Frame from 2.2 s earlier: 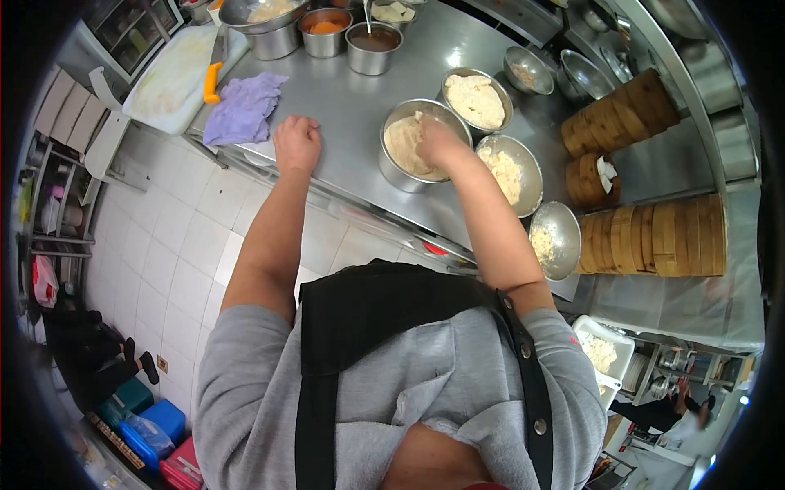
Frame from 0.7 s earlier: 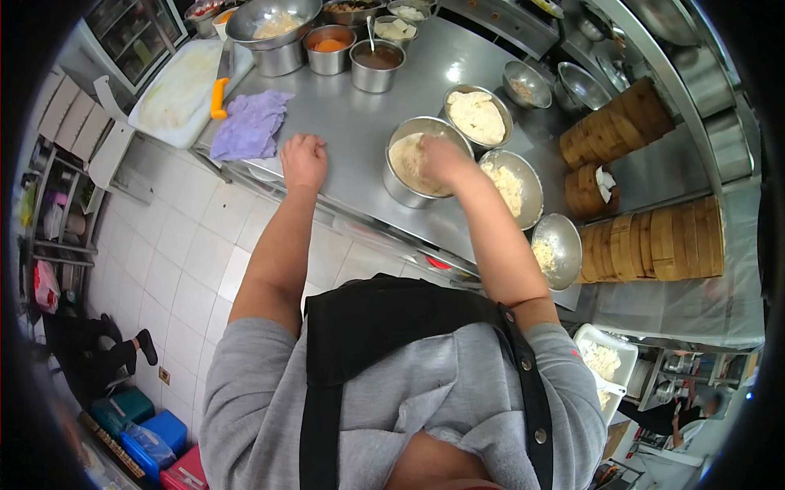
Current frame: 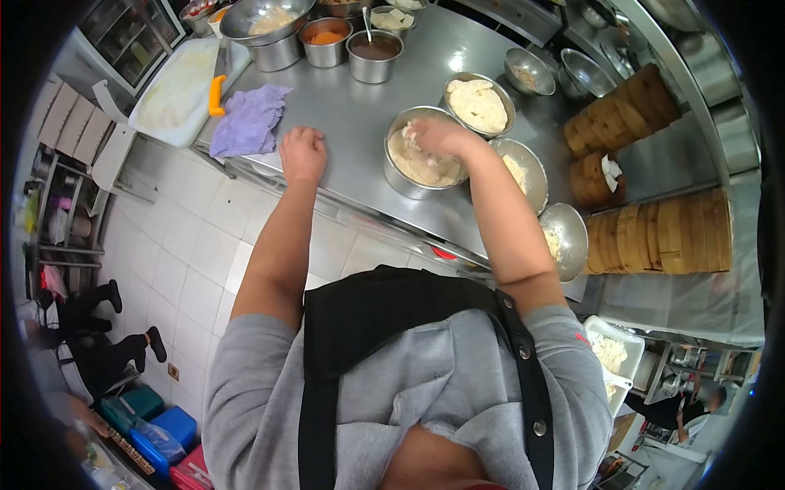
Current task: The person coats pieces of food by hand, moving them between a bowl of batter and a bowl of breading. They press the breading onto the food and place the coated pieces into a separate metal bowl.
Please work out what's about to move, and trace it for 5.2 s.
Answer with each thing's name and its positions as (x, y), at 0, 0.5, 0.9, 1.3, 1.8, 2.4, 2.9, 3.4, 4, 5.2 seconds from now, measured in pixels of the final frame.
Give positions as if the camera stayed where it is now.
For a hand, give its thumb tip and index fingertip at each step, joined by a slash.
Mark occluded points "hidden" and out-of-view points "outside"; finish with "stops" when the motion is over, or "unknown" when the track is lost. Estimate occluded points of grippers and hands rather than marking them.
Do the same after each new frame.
right hand: (416, 142)/(409, 135) (420, 162)/(425, 142) (425, 154)/(428, 137) (416, 150)/(403, 137) (420, 152)/(422, 133) (429, 149)/(428, 131) (421, 149)/(414, 147) (419, 160)/(419, 145) (425, 156)/(427, 135) (427, 155)/(430, 133)

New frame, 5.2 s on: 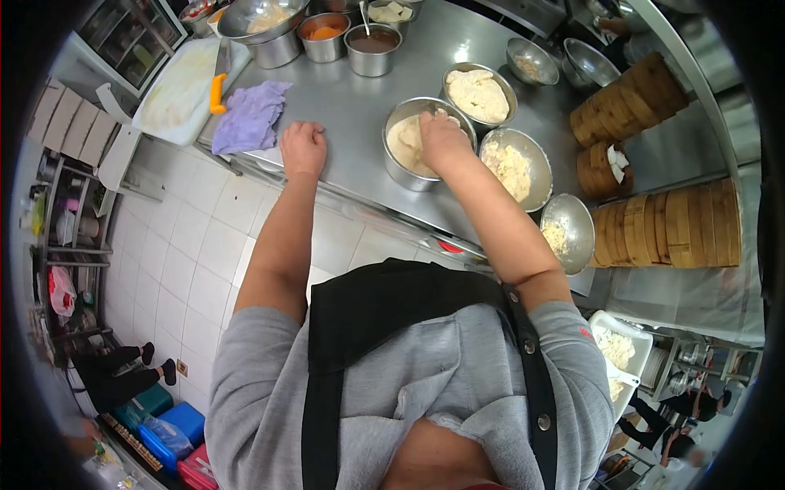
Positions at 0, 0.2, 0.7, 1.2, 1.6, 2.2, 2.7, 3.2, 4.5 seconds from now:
breaded meat cutlet: (413, 135) (413, 133) (420, 149) (415, 139) (422, 132) (476, 86) (475, 94) (474, 91) (482, 96)
right hand: (427, 146)/(430, 124) (424, 146)/(425, 124) (423, 139)/(414, 127) (418, 162)/(421, 135) (427, 144)/(432, 130) (483, 81)/(481, 66) (484, 89)/(474, 76) (486, 90)/(480, 75) (506, 164)/(513, 150)

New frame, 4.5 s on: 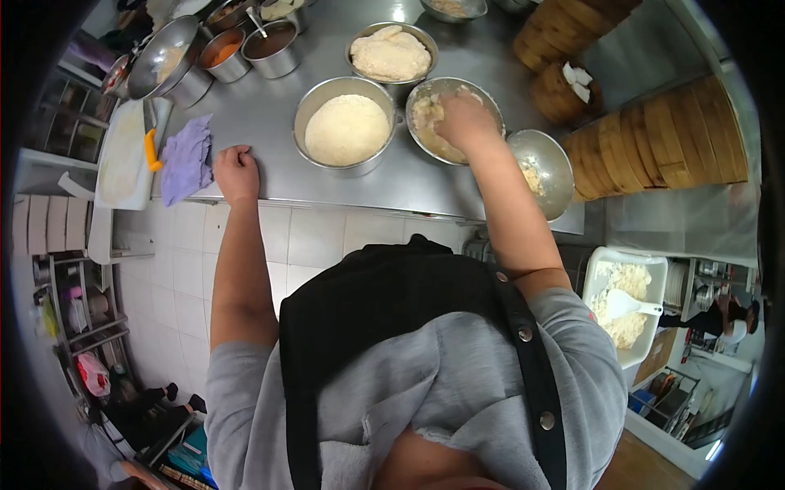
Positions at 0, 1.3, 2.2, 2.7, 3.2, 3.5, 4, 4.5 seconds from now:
breaded meat cutlet: hidden hidden (442, 133) (434, 125) (452, 126) (457, 136) (453, 134) (462, 111)
left hand: (242, 155)/(246, 150) (448, 176)/(421, 161) (438, 159)/(406, 123) (438, 148)/(415, 111) (431, 150)/(408, 116) (432, 155)/(404, 121) (429, 150)/(407, 118) (420, 173)/(405, 160)
right hand: (442, 118)/(447, 100) (477, 119)/(479, 116) (445, 114)/(433, 103) (435, 125)/(424, 107) (461, 128)/(447, 108) (477, 127)/(468, 112) (464, 129)/(454, 103) (472, 100)/(467, 92)

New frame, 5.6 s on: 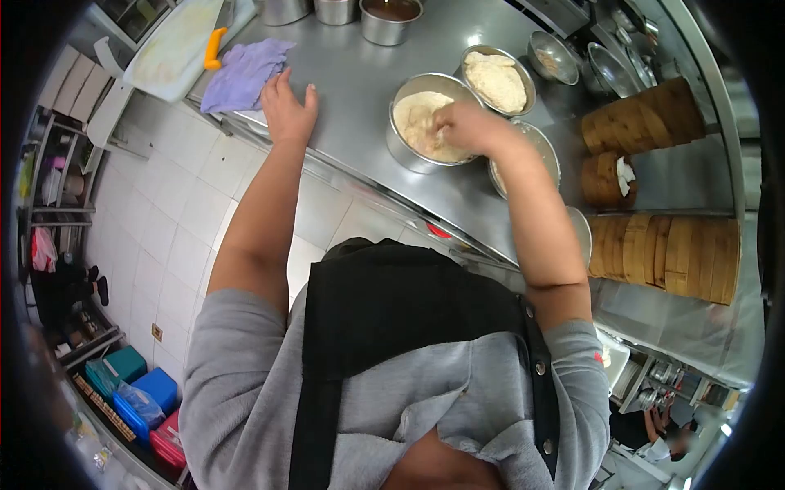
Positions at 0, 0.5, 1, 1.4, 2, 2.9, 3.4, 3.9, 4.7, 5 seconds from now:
left hand: (310, 87)/(287, 70) (309, 88)/(290, 73) (309, 90)/(298, 79) (307, 92)/(299, 80) (306, 90)/(298, 80) (307, 92)/(301, 81) (306, 93)/(303, 83) (305, 93)/(303, 85) (304, 93)/(305, 89) (304, 95)/(306, 91)
right hand: (448, 134)/(436, 129) (425, 140)/(420, 127) (440, 123)/(431, 98) (444, 106)/(433, 90) (430, 109)/(427, 100) (423, 122)/(435, 105) (439, 125)/(430, 109) (418, 130)/(421, 129) (434, 138)/(427, 115) (431, 133)/(435, 106)

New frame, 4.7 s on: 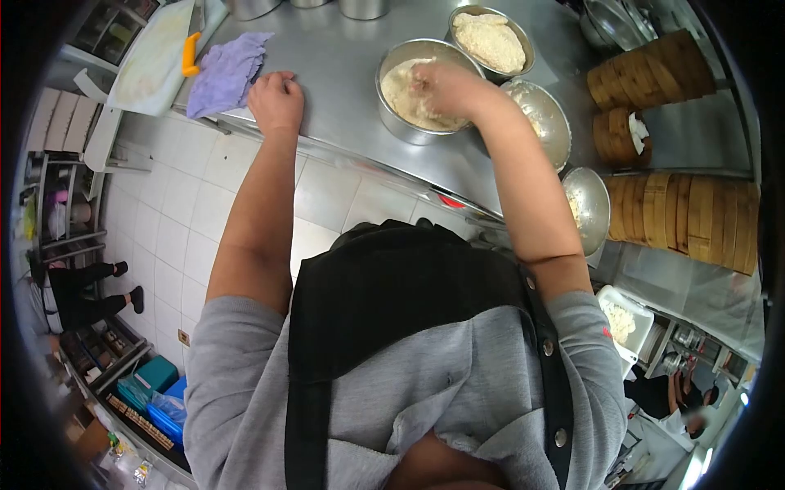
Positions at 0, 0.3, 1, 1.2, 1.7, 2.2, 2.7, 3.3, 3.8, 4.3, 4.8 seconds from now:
breaded meat cutlet: (423, 98) (415, 84) (425, 96) (417, 99) (410, 91) (418, 88) (423, 91) (406, 86) (421, 97) (421, 97) (423, 88)
left hand: (287, 81)/(288, 77) (288, 83)/(290, 79) (287, 82)/(289, 78) (287, 80)/(289, 76) (287, 84)/(290, 79) (288, 83)/(290, 79) (288, 83)/(290, 79) (288, 84)/(289, 79) (288, 82)/(290, 77) (290, 79)/(291, 72) (325, 88)/(318, 76)
right hand: (430, 107)/(420, 84) (426, 103)/(427, 74) (419, 72)/(409, 71) (418, 85)/(410, 80) (411, 108)/(426, 84) (425, 81)/(428, 62) (413, 70)/(405, 61) (410, 94)/(422, 73) (433, 71)/(430, 53) (414, 83)/(407, 77) (424, 89)/(428, 71)

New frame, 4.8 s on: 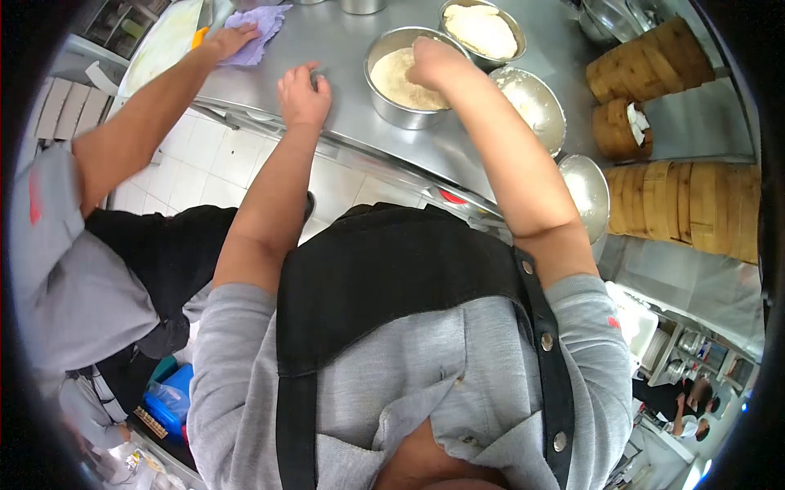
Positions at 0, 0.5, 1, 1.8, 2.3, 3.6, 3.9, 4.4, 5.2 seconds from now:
breaded meat cutlet: (415, 76) (413, 82) (409, 79) (468, 15) (486, 29) (486, 29) (486, 29) (486, 29) hidden
battered meat cutlet: hidden hidden hidden hidden hidden (510, 119) (515, 121) (557, 112) (408, 77)
left hand: (322, 77)/(315, 66) (320, 77)/(314, 64) (318, 81)/(313, 63) (337, 74)/(330, 59) (340, 75)/(333, 62) (453, 159)/(447, 144) (492, 127)/(481, 119) (470, 156)/(464, 149) (322, 79)/(303, 67)
right hand: (414, 76)/(419, 59) (402, 67)/(402, 61) (406, 79)/(409, 62) (474, 10)/outside (511, 21)/(517, 15) (527, 128)/(512, 108) (529, 126)/(521, 106) (567, 113)/(557, 91) (421, 65)/(404, 56)

